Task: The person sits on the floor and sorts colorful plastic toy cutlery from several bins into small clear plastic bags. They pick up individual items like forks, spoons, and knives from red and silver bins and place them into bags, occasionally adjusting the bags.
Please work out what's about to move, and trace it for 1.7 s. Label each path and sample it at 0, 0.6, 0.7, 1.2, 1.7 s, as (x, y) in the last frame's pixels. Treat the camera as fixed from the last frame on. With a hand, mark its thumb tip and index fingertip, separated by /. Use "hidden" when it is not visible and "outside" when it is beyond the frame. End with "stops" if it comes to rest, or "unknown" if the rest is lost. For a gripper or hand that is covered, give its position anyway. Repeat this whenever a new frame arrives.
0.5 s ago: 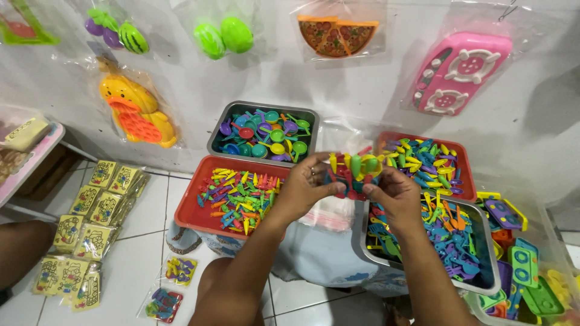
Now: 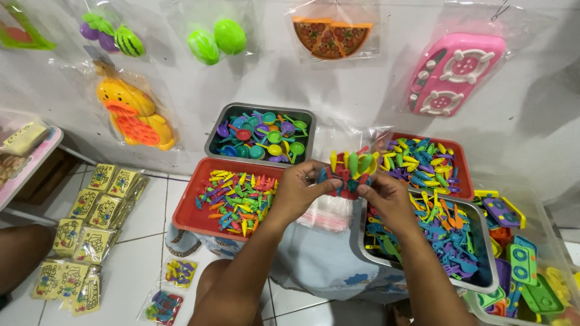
clear plastic bag filled with colorful toy kitchenware: (352, 168) (357, 169) (359, 168) (341, 184) (334, 193)
left hand: (342, 184)/(336, 169) (344, 181)/(339, 175) (344, 180)/(339, 174) (318, 160)/(314, 146) (325, 176)/(316, 144)
right hand: (354, 184)/(354, 184) (356, 192)/(359, 176) (358, 191)/(361, 178) (352, 207)/(352, 191) (345, 212)/(348, 195)

